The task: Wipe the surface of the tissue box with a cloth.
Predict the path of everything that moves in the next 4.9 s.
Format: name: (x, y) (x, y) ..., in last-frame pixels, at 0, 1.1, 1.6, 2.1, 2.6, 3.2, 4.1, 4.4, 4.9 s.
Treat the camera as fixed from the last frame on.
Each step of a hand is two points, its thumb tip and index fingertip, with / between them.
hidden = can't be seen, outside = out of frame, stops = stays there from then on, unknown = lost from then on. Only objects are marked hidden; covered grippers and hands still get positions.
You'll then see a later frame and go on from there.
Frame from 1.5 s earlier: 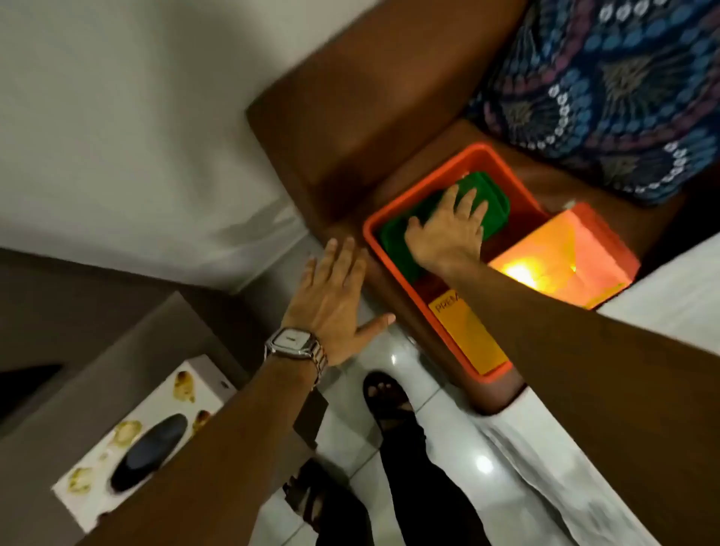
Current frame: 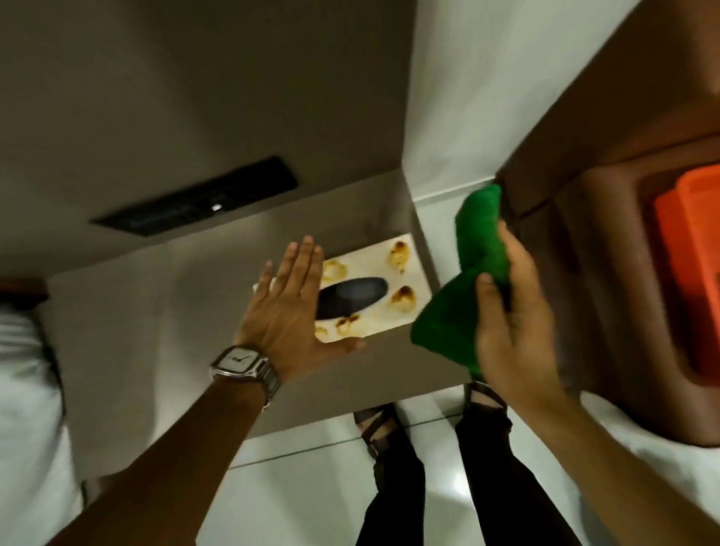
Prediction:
green cloth: (470, 281) (338, 278) (338, 286) (351, 289) (351, 293) (366, 284) (382, 284) (356, 273) (339, 281)
left hand: (360, 342)/(308, 252) (298, 363)/(264, 274) (300, 366)/(263, 276) (302, 369)/(265, 275) (307, 366)/(280, 271) (311, 366)/(280, 273) (309, 366)/(276, 271) (311, 363)/(280, 268) (318, 357)/(278, 267)
right hand: (472, 275)/(483, 227) (299, 270)/(320, 235) (305, 290)/(325, 248) (316, 294)/(326, 251) (322, 294)/(330, 256) (358, 309)/(363, 265) (364, 317)/(369, 269) (325, 281)/(339, 236) (309, 282)/(316, 242)

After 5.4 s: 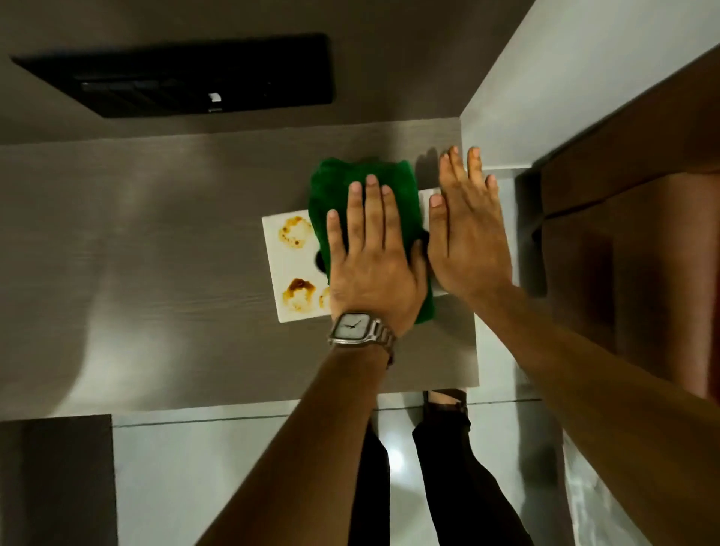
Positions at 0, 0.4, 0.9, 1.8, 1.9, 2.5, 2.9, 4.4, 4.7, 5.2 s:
green cloth: (368, 234) (339, 233) (367, 231) (376, 220) (326, 237) (300, 227) (297, 224) (325, 228) (359, 235) (356, 227)
left hand: (412, 242)/(376, 191) (384, 241)/(351, 188) (393, 261)/(375, 209) (396, 255)/(380, 205) (354, 274)/(338, 224) (336, 220)/(297, 184) (330, 229)/(296, 187) (377, 224)/(345, 182) (371, 295)/(301, 197) (316, 311)/(284, 188)
right hand: (437, 194)/(447, 154) (422, 201)/(435, 158) (427, 199)/(437, 159) (430, 198)/(441, 158) (430, 199)/(443, 159) (426, 200)/(439, 160) (429, 199)/(441, 160) (433, 198)/(445, 159) (432, 192)/(447, 152) (328, 239)/(343, 188)

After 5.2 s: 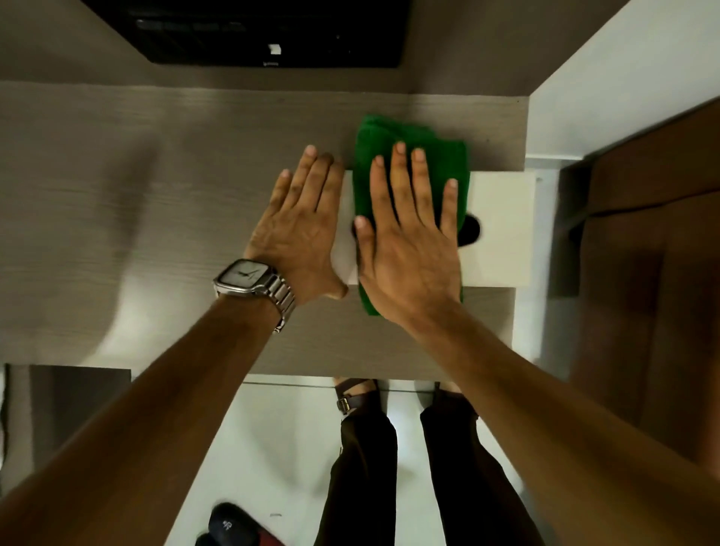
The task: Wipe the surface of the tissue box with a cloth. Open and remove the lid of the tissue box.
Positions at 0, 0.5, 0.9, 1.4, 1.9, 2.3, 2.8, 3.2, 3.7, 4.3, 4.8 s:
green cloth: (409, 208) (446, 213) (418, 201) (403, 203) (601, 209) outside outside outside stops
white tissue box lid: (419, 230) (419, 230) (419, 230) (419, 230) (419, 230) (419, 230) (419, 230) (419, 230) (417, 223) (419, 224) (414, 247)
left hand: (352, 291)/(333, 158) (351, 300)/(330, 160) (354, 298)/(332, 158) (351, 300)/(332, 162) (413, 312)/(366, 162) outside outside (514, 248)/(506, 156) (363, 222)/(322, 230) (363, 216)/(331, 230) (345, 242)/(295, 245)
right hand: (376, 218)/(397, 165) (410, 253)/(429, 197) (388, 242)/(406, 185) (381, 216)/(400, 160) (627, 216)/(674, 175) outside outside (668, 219)/outside (460, 215)/(515, 203) (473, 218)/(520, 214) (477, 244)/(525, 235)

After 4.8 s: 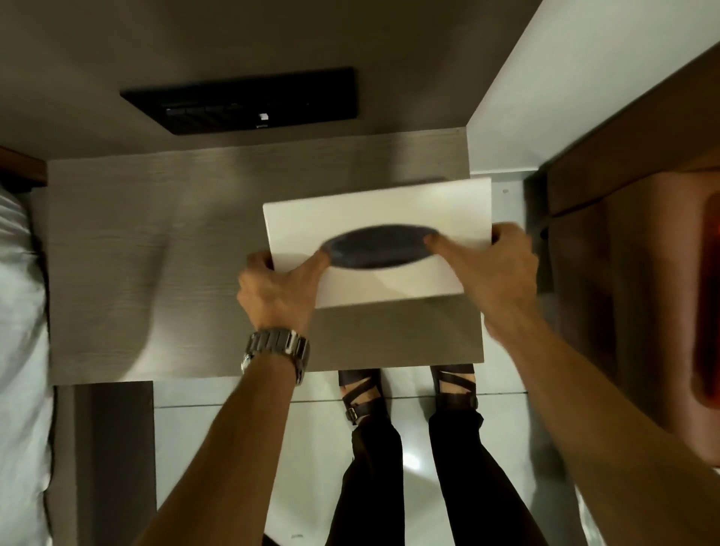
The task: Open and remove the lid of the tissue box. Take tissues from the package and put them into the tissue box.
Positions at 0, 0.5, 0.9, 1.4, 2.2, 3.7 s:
white tissue box lid: (379, 245) (380, 324) (370, 310) (381, 310) stops
orange tissue package: outside outside outside outside (674, 341) outside
left hand: (330, 249)/(293, 258) (336, 322)/(314, 330) (335, 309)/(315, 319) (477, 274)/(424, 242) outside outside
right hand: (429, 240)/(471, 231) (420, 309)/(459, 304) (415, 298)/(458, 298) (617, 277)/(625, 276) outside outside

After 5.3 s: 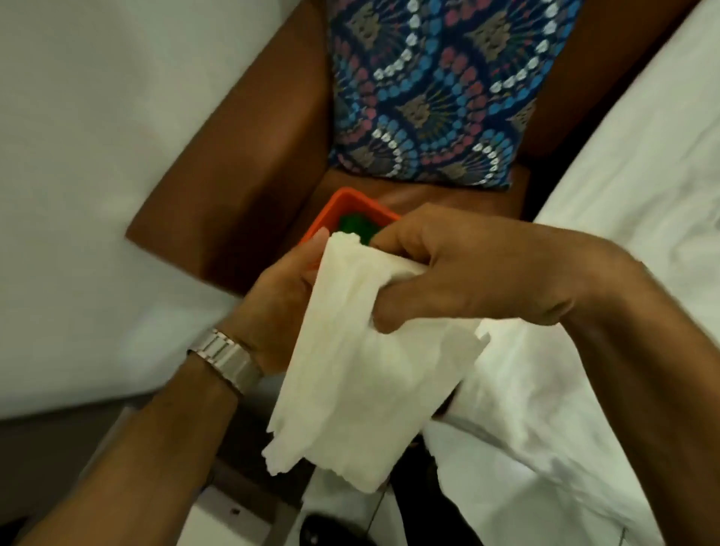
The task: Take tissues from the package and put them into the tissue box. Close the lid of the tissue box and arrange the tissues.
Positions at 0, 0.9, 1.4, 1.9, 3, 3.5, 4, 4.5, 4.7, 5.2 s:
white tissue box lid: (223, 520) (223, 520) (223, 520) (223, 520) outside (109, 545) (131, 529) (125, 531) (126, 533) outside
stack of white tissues: (366, 360) outside outside outside outside stops
left hand: (307, 260)/(360, 278) outside outside outside outside outside outside outside outside outside
right hand: (366, 309)/(365, 300) (107, 531)/(119, 507) (130, 509)/(146, 470) (144, 505)/(159, 463) outside/(198, 522) (115, 488)/(117, 483) (149, 468)/(144, 474) (143, 464)/(146, 474) (143, 470)/(153, 468) outside/(121, 540)

